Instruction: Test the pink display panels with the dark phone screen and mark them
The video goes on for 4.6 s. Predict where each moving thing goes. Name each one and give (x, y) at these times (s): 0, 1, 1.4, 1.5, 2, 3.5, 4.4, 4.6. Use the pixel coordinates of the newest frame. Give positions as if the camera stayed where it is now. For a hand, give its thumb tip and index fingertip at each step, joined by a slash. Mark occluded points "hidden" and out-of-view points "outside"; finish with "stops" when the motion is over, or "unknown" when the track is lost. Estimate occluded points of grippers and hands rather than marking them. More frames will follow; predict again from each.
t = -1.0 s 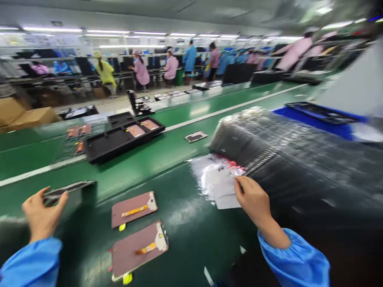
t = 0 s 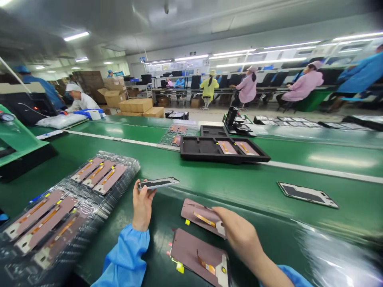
phone frame with black and silver inside: (158, 183) (203, 233) (202, 235) (202, 236) (200, 232) (202, 232) stops
pink-backed display panel: (203, 218) (219, 214) (214, 217) (213, 221) (205, 227) stops
left hand: (146, 186)/(141, 181) (186, 225)/(189, 196) (187, 227)/(190, 197) (190, 231)/(192, 198) (195, 236)/(194, 200) (196, 241)/(194, 200) (196, 246)/(194, 202) (196, 247)/(194, 202)
right hand: (224, 219)/(213, 209) (223, 239)/(216, 207) (218, 241)/(211, 211) (214, 243)/(209, 213) (206, 253)/(202, 218) (207, 255)/(202, 220) stops

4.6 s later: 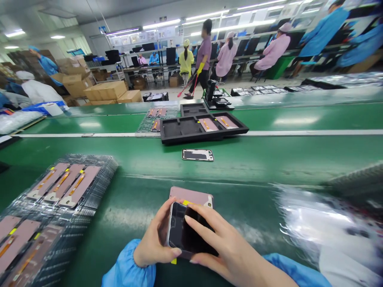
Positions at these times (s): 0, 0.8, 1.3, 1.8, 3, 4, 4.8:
phone frame with black and silver inside: (189, 231) (186, 225) (186, 225) (183, 208) (185, 188) (189, 190) (187, 187)
pink-backed display panel: hidden (186, 226) (183, 223) (173, 209) (178, 190) (177, 191) (174, 187)
left hand: (180, 255)/(175, 199) (164, 201)/(173, 194) (162, 199)/(174, 197) (173, 206)/(178, 199) (183, 215)/(181, 227) (190, 224)/(187, 232) (188, 225)/(188, 222)
right hand: (194, 254)/(186, 219) (198, 222)/(189, 207) (196, 219)/(206, 234) (196, 214)/(192, 224) (199, 213)/(193, 210) (194, 223)/(196, 215) (199, 213)/(192, 206)

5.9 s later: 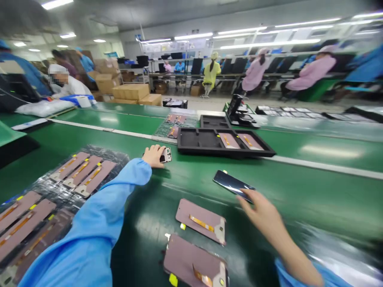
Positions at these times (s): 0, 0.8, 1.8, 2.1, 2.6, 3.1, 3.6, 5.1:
pink-backed display panel: (234, 185) (210, 185) stops
phone frame with black and silver inside: (163, 155) (144, 201) (204, 253) (202, 261) (200, 256) (199, 255) (198, 255) (198, 245)
pink-backed display panel: (201, 221) (200, 221) (255, 237) (222, 242) (209, 248) (203, 252) (202, 252) (198, 245)
left hand: (163, 165)/(165, 149) (134, 215)/(129, 196) (176, 239)/(181, 201) (174, 244)/(181, 201) (186, 262)/(188, 209) (190, 268)/(191, 211) (191, 267)/(192, 210) (170, 209)/(178, 198)
right hand: (241, 198)/(241, 194) (201, 234)/(190, 221) (269, 260)/(244, 210) (222, 270)/(215, 223) (208, 270)/(203, 231) (203, 273)/(198, 236) (204, 277)/(198, 238) (216, 248)/(205, 218)

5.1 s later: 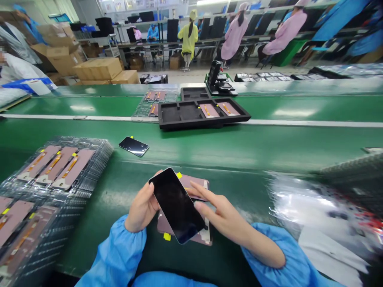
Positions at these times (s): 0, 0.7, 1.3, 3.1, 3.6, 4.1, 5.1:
phone frame with black and silver inside: (177, 206) (182, 173) (183, 172) hidden hidden hidden hidden
pink-backed display panel: (177, 206) (184, 173) (183, 173) (148, 140) stops
pink-backed display panel: (174, 230) (174, 230) (174, 230) hidden hidden (181, 217) (283, 194)
left hand: (154, 183)/(161, 172) (182, 204)/(177, 211) (179, 200)/(175, 209) (162, 189)/(165, 187) (164, 189)/(167, 188) (172, 214)/(180, 199) (197, 143)/(190, 140)
right hand: (195, 204)/(185, 183) (198, 189)/(188, 188) (203, 186)/(188, 186) unknown

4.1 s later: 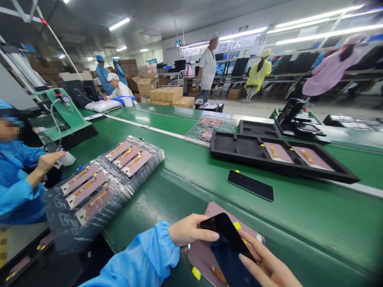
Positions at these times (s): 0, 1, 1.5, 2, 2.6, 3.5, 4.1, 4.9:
phone frame with black and silver inside: outside outside outside outside outside (248, 244) (240, 239) (239, 240)
pink-backed display panel: (230, 250) hidden hidden hidden hidden (276, 239) (249, 238) (248, 238)
left hand: (219, 240)/(226, 231) (265, 180)/(253, 174) (382, 231)/(363, 191) (336, 197)/(334, 177) (227, 190)/(223, 176) (215, 232)/(223, 201) (224, 246)/(225, 204) (225, 248)/(225, 206)
right hand: (240, 254)/(231, 231) outside/(311, 215) unknown

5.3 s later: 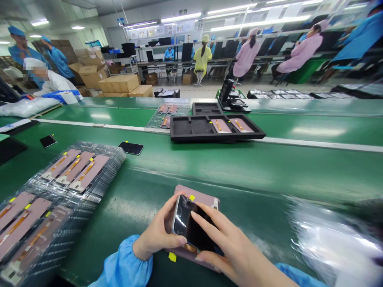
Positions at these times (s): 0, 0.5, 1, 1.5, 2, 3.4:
phone frame with black and silver inside: (193, 228) (193, 226) (192, 219) (195, 204) (188, 191) hidden
pink-backed display panel: (196, 226) (199, 224) (194, 218) (197, 204) (188, 191) (222, 169)
pink-backed display panel: (199, 198) (199, 198) (199, 198) (199, 198) (199, 198) (194, 214)
left hand: (184, 243)/(184, 193) (185, 246)/(186, 194) (168, 194)/(183, 193) (178, 202)/(191, 196) (181, 204)/(187, 205) (185, 209)/(186, 212)
right hand: (200, 250)/(193, 214) (200, 253)/(192, 214) (206, 226)/(198, 196) (208, 208)/(201, 215) (203, 218)/(192, 202) unknown

